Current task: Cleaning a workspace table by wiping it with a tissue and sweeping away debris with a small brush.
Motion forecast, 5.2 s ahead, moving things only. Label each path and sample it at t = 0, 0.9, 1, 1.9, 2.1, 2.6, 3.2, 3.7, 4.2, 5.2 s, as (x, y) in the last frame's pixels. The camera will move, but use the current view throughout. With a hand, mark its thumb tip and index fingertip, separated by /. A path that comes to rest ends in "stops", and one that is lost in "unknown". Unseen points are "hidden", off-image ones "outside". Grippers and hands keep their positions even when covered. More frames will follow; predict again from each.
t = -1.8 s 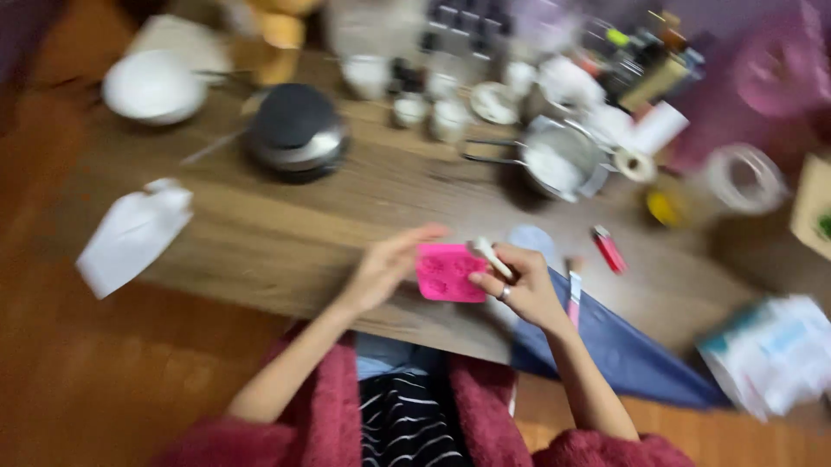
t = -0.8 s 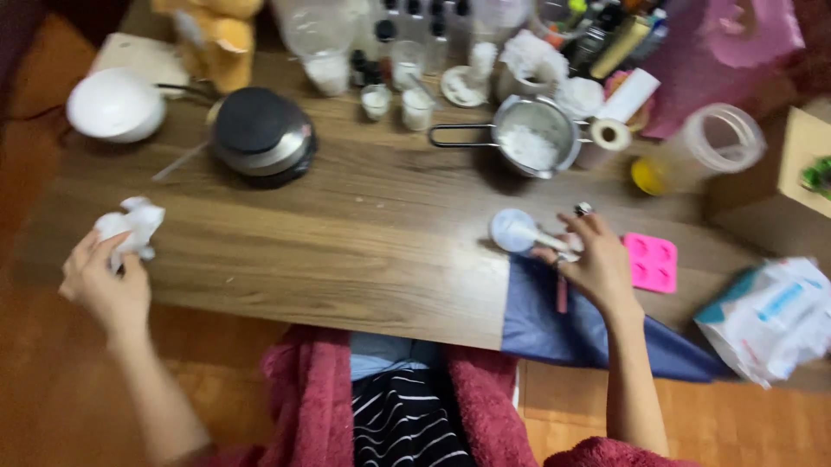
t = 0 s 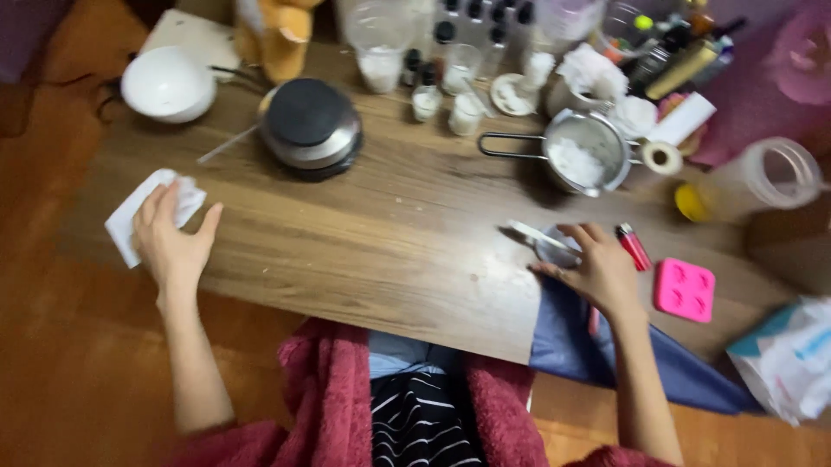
white toothbrush: (548, 241) (729, 280) (727, 274) (697, 284) stops
round translucent silicone mold: (556, 248) (701, 286) (695, 283) stops
white tissue: (151, 213) (201, 250) (229, 249) (285, 250) (293, 250) (291, 250) (292, 249) (290, 250) (291, 251) (284, 258)
pink-handled makeup brush: (593, 315) (593, 315) (593, 315) (702, 280) (651, 268) (564, 222) (655, 209) (616, 209) (534, 226) (543, 207)
left hand: (217, 208)/(181, 184) (150, 240)/(147, 231) (204, 233)/(195, 222) (276, 235)/(248, 230) (286, 239)/(260, 232) (283, 241)/(258, 232) (282, 239)/(257, 231) (280, 241)/(257, 232) (282, 240)/(245, 227) (265, 236)/(236, 233)
right hand: (534, 270)/(557, 232) (732, 302)/(744, 303) (731, 304)/(733, 308) (709, 277)/(707, 291) (661, 260)/(661, 264) (560, 230)/(558, 229) (649, 199)/(651, 211) (615, 212)/(609, 211) (530, 223)/(527, 227) (539, 209)/(542, 203)

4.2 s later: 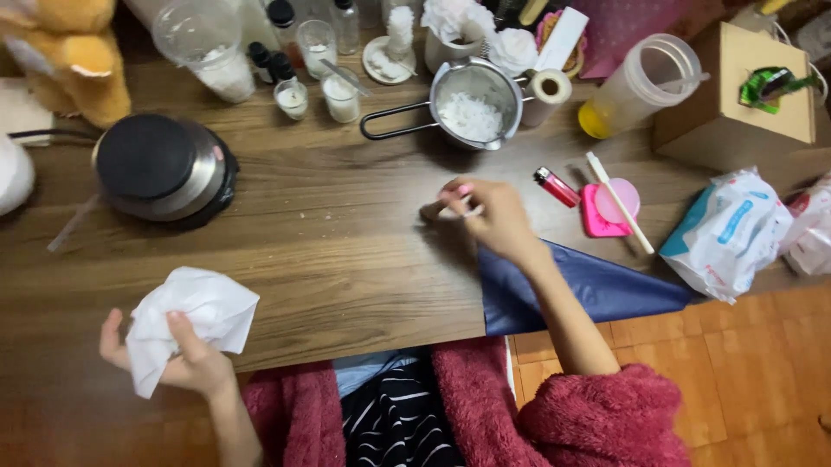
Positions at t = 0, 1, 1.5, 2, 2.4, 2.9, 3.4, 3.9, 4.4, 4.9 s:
white tissue: (190, 319) (198, 318) (196, 319) (194, 320) (194, 319) (193, 319) (195, 320) (194, 320) (193, 323) (202, 273)
pink-handled makeup brush: (445, 201) (459, 175) (429, 170) (438, 143) (411, 138) (398, 168) (363, 164) (328, 139) (296, 162) (257, 134)
left hand: (172, 313)/(118, 316) (164, 305)/(128, 314) (164, 312)/(144, 308) (164, 310)/(150, 306) (164, 312)/(151, 306) (166, 310)/(150, 308) (168, 310)/(146, 306) (166, 311)/(162, 304) (166, 318)/(166, 311) (148, 268)/(167, 247)
right hand: (444, 196)/(444, 200) (449, 177)/(451, 170) (423, 164)/(422, 163) (426, 147)/(426, 136) (412, 151)/(409, 135) (390, 179)/(384, 167) (346, 167)/(345, 164) (325, 152)/(311, 144) (286, 171)/(280, 162) (237, 139)/(236, 131)

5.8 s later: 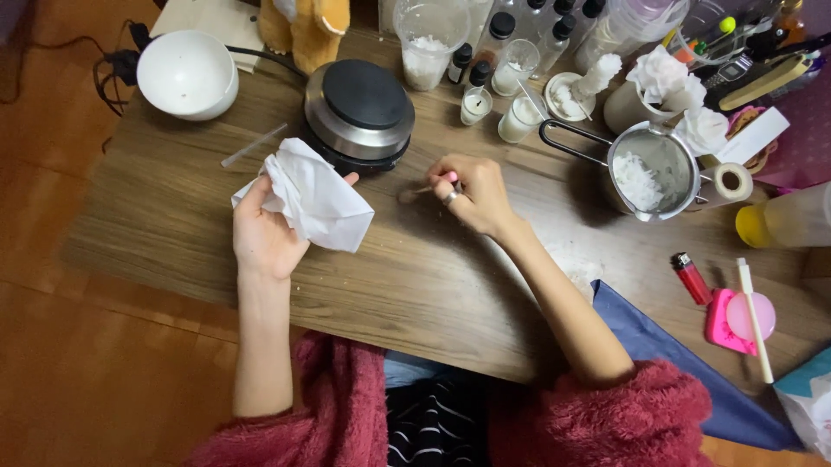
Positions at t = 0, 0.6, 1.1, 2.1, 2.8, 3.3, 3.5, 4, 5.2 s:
white tissue: (306, 195) (301, 178) (293, 175) (197, 271) (205, 274) (197, 273) (194, 275) (194, 283) (206, 276)
pink-handled makeup brush: (427, 188) (403, 201) (384, 217) hidden (318, 187) (306, 201) (305, 223) (300, 236) (365, 242)
left hand: (271, 158)/(302, 145) (263, 142)/(300, 122) (258, 136)/(293, 121) (144, 271)/(134, 267) (150, 278)/(138, 270) (150, 278)/(135, 265) (146, 280)/(130, 269) (142, 300)/(122, 296) (153, 288)/(128, 289)
right hand: (428, 174)/(429, 181) (399, 202)/(408, 200) (377, 229)/(386, 222) (318, 208)/(329, 201) (326, 193)/(337, 192) (318, 212)/(325, 206) (320, 229)/(333, 225) (301, 253)/(322, 246) (365, 267)/(382, 252)

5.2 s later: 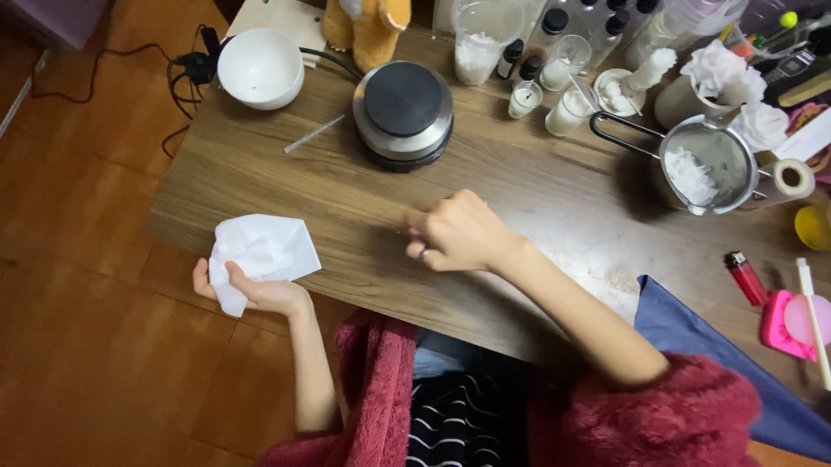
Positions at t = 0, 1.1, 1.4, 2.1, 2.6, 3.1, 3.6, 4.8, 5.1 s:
white tissue: (261, 254) (260, 254) (259, 255) (262, 255) (258, 251) (261, 248) (262, 249) (292, 250) (296, 249)
pink-handled makeup brush: (410, 227) (367, 230) (403, 200) (418, 212) (428, 221) (440, 211) (452, 200) (530, 247) (519, 312)
left hand: (217, 261)/(195, 261) (221, 257)/(195, 259) (223, 257)/(196, 260) (228, 256)/(205, 256) (219, 258)/(193, 257) (221, 255)/(197, 253) (225, 252)/(198, 249) (258, 244)/(233, 239) (268, 251)/(244, 245)
right hand: (410, 251)/(425, 238) (364, 245)/(376, 235) (396, 215)/(403, 203) (399, 211)/(407, 200) (427, 222)/(436, 215) (334, 225)/(346, 221) (463, 212)/(462, 198) (534, 257)/(540, 249) (536, 312)/(521, 316)

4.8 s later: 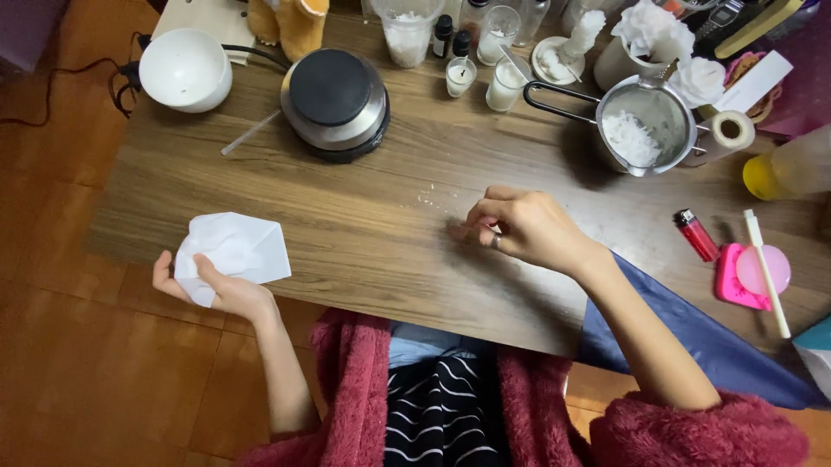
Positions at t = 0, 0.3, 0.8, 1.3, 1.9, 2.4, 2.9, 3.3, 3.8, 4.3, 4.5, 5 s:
white tissue: (230, 253) (232, 252) (233, 254) (232, 256) (231, 257) (229, 266) (403, 370) (371, 353) (376, 357) (386, 355) (377, 349) (395, 352)
pink-handled makeup brush: (471, 227) (462, 294) (419, 298) (446, 257) (562, 216) (480, 237) (474, 250) (584, 220) (500, 224) (533, 189) (531, 180) (472, 226)
left hand: (190, 251)/(162, 249) (201, 257)/(173, 253) (203, 259)/(176, 255) (201, 263)/(172, 258) (199, 263)/(175, 259) (197, 269)/(173, 250) (388, 350)/(409, 341) (371, 354)/(372, 337) (379, 358)/(383, 336) (380, 339)/(390, 328) (378, 330)/(383, 324) (392, 327)/(400, 324)
right hand: (476, 237)/(482, 229) (480, 292)/(465, 297) (430, 301)/(418, 304) (456, 266)/(440, 267) (565, 215)/(561, 216) (488, 240)/(486, 237) (477, 259)/(488, 261) (576, 214)/(574, 217) (509, 219)/(505, 222) (541, 190)/(531, 190) (541, 177)/(535, 175) (478, 229)/(471, 224)

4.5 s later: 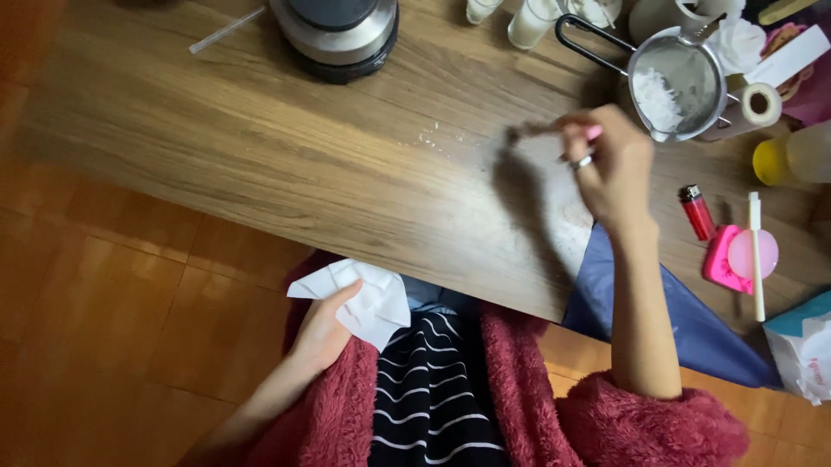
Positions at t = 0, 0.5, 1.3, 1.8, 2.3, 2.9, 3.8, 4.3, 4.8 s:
white tissue: (361, 297) (380, 301) (377, 303) (382, 308) (393, 311) stops
pink-handled makeup brush: (554, 130) (483, 174) (512, 99) (483, 86) (502, 118) (541, 130) (485, 199) (474, 174) (465, 238)
left hand: (364, 277)/(368, 272) (380, 275)/(387, 274) (370, 279)/(377, 273) (377, 286)/(388, 279) (388, 279)/(397, 280) (386, 278)/(392, 277) (393, 283)/(393, 280) (383, 273)/(389, 275) (373, 263)/(385, 267)
right hand: (567, 126)/(559, 124) (489, 178)/(481, 172) (513, 106)/(510, 102) (484, 100)/(479, 96) (507, 118)/(507, 118) (534, 138)/(537, 134) (493, 196)/(484, 192) (475, 184)/(469, 176) (471, 240)/(467, 236)

